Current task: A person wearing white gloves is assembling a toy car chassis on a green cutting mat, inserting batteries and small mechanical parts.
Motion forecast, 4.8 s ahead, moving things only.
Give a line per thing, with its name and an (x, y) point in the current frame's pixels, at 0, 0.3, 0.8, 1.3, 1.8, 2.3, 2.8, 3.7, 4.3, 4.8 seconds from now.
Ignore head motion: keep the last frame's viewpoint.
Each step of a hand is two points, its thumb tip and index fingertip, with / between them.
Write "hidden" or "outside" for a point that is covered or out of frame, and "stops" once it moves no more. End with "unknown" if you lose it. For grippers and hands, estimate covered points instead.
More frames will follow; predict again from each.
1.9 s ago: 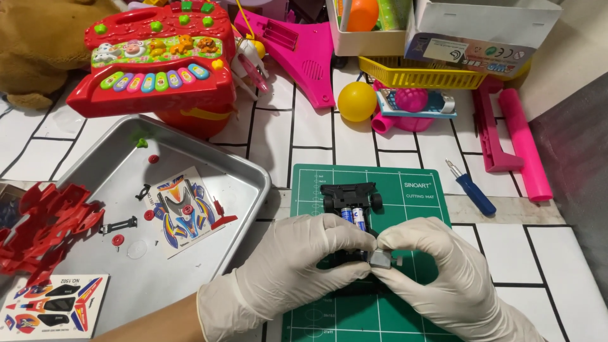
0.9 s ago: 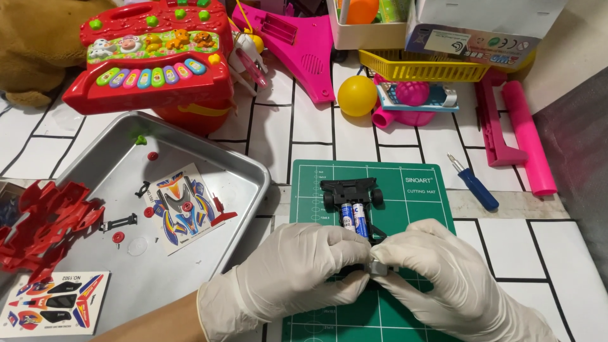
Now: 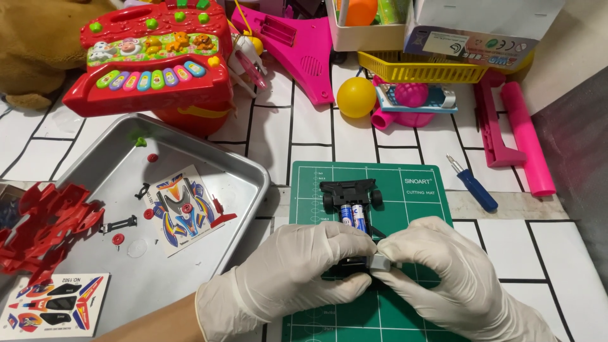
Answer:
small silver and blue motor: (379, 262) (379, 263) (375, 263) (375, 262) (375, 259) (373, 253) (367, 244) (356, 253) hidden hidden
left hand: (361, 281)/(371, 254) (366, 276)/(374, 251) (361, 271)/(368, 258) (360, 270)/(368, 258) (364, 271)/(373, 233) (358, 264)/(368, 220) (363, 254)/(361, 238) (349, 242)/(351, 235) (361, 252)/(348, 242) (361, 248)/(348, 240)
right hand: (373, 265)/(384, 252) (371, 267)/(384, 254) (371, 267)/(378, 254) (372, 262)/(378, 254) (371, 265)/(379, 253) (371, 262)/(382, 247) (372, 254)/(372, 242) (360, 254)/(357, 246) stops

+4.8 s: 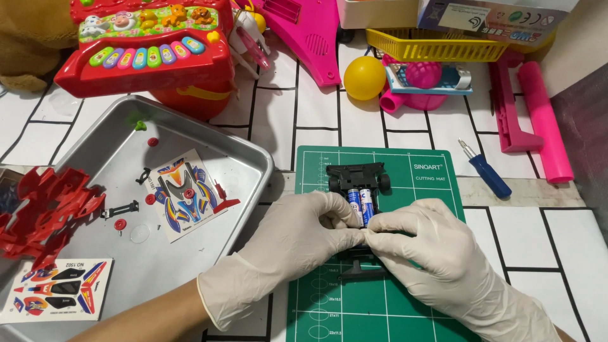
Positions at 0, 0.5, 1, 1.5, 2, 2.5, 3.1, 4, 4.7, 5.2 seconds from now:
black toy car chassis with batteries: (361, 215) (361, 215) (361, 215) (361, 215) (361, 215) (361, 215) (399, 214) (393, 222) (394, 218) (393, 212)
small silver and blue motor: hidden hidden hidden hidden (361, 232) (367, 233) (371, 236) (364, 240) (360, 240) (369, 243)
left hand: (369, 237)/(356, 229) (367, 234)/(348, 235) (365, 231)/(342, 233) (363, 231)/(345, 220) (357, 219)/(337, 165) (353, 223)/(335, 160) (382, 253)/(360, 190) (381, 253)/(374, 225) (380, 250)/(375, 225) (382, 259)/(379, 226)
right hand: (370, 243)/(363, 236) (372, 239)/(363, 236) (369, 241)/(366, 238) (374, 244)/(368, 245) (390, 256)/(360, 234) (397, 226)/(375, 214) (397, 223)/(402, 217) (397, 232)/(403, 224) (392, 236)/(396, 232) (398, 228)/(407, 224)

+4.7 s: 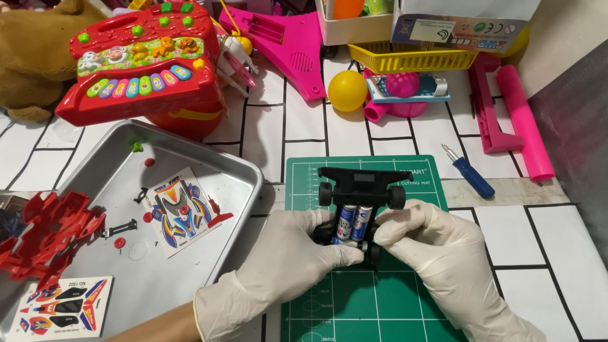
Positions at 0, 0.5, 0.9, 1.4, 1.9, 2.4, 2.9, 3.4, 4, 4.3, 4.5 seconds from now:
black toy car chassis with batteries: (355, 219) (358, 217) (355, 219) (356, 217) (370, 233) (370, 232) (374, 235) (381, 233) (380, 233) stops
small silver and blue motor: (348, 244) (356, 247) (354, 249) (355, 246) (364, 265) (364, 264) (368, 269) (374, 266) (375, 267) (371, 271) (371, 272)
left hand: (365, 252)/(361, 229) (367, 261)/(365, 230) (365, 260)/(364, 231) (369, 257)/(364, 238) (377, 276)/(374, 254) (377, 278)/(372, 261) (377, 285)/(370, 271) (371, 275)/(371, 263) (370, 271)/(370, 262) (369, 279)/(367, 271) (367, 280)/(360, 275)
right hand: (378, 239)/(381, 235) (384, 232)/(392, 227) (380, 237)/(387, 233) (382, 233)/(393, 227) (363, 248)/(390, 201) (362, 246)/(384, 205) (361, 250)/(369, 205) (368, 244)/(378, 200) (369, 241)/(378, 200) (366, 246)/(374, 208) (365, 249)/(376, 212)

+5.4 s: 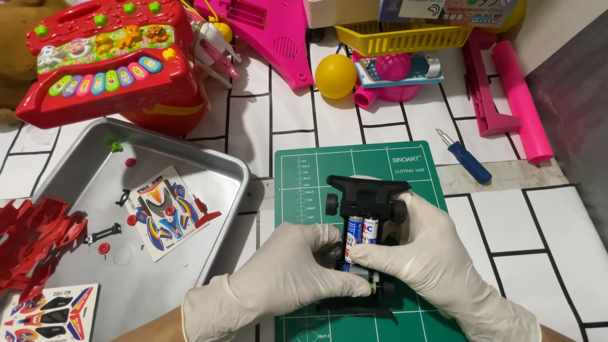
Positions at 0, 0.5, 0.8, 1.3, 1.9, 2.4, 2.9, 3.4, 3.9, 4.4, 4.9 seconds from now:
black toy car chassis with batteries: (362, 237) (361, 239) (363, 243) (361, 243) (361, 246) (362, 244) (358, 247) (350, 237) (335, 212) (329, 206) (330, 208)
left hand: (369, 290)/(363, 267) (371, 283)/(365, 263) (373, 287)/(359, 272) (371, 286)/(357, 272) (371, 288)/(361, 270) (368, 289)/(357, 268) (368, 295)/(351, 275) (364, 273)/(358, 254) (353, 242)/(348, 228) (348, 232)/(339, 227) (348, 235)/(340, 225)
right hand: (350, 253)/(361, 204) (381, 210)/(367, 192) (383, 215)/(381, 204) (380, 216)/(378, 204) (373, 226)/(380, 214) (390, 208)/(378, 215) (376, 225)/(363, 209) (349, 239)/(345, 189) (360, 247)/(356, 198) (370, 248)/(365, 221) (372, 239)/(362, 206)

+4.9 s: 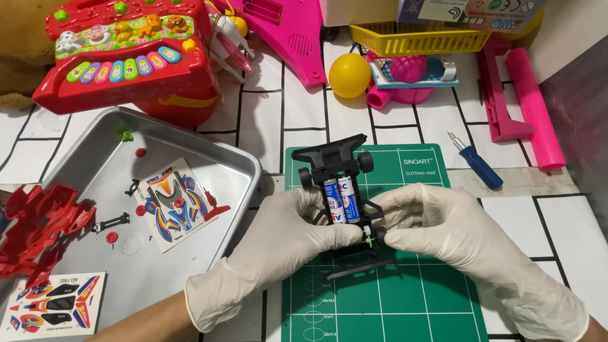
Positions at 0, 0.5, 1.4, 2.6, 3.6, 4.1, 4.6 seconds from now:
black toy car chassis with batteries: (343, 205) (346, 209) (348, 210) (351, 214) (354, 219) (351, 214) (359, 217)
left hand: (362, 233)/(352, 223) (364, 239)/(358, 223) (366, 241)/(360, 224) (368, 244)/(358, 230) (368, 252)/(359, 229) (365, 244)/(362, 223) (361, 230)/(355, 230)
right hand: (384, 239)/(374, 206) (383, 250)/(371, 216) (384, 251)/(374, 216) (383, 239)/(369, 216) (373, 244)/(373, 228) (358, 262)/(360, 197) (359, 263)/(355, 195)

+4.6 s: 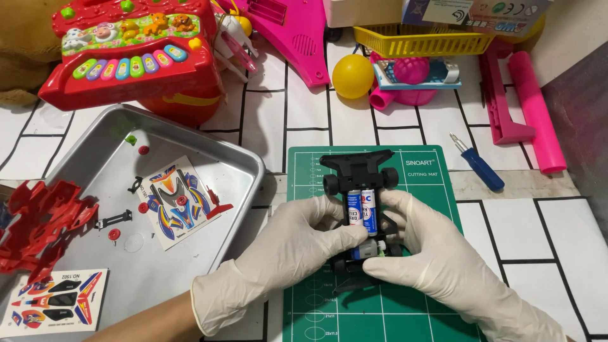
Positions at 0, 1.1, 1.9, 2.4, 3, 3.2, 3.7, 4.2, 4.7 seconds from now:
black toy car chassis with batteries: (363, 217) (373, 228) (379, 232) (374, 231) (376, 225) (376, 227) (371, 219) (373, 212) (376, 209)
small silver and blue motor: (367, 250) (377, 260) (378, 262) (379, 259) (380, 256) (377, 256) (370, 249) (372, 243) (374, 241)
left hand: (365, 230)/(358, 229) (377, 252)/(368, 247) (375, 255)/(368, 235) (374, 252)/(376, 236) (369, 248)/(372, 233) (365, 237)/(362, 220) (359, 227)/(357, 219) stops
right hand: (363, 262)/(359, 195) (365, 281)/(355, 205) (357, 274)/(353, 222) (357, 275)/(353, 236) (361, 271)/(360, 236) (360, 271)/(356, 229) (366, 258)/(358, 222) (371, 247)/(358, 218) (374, 245)/(361, 217)

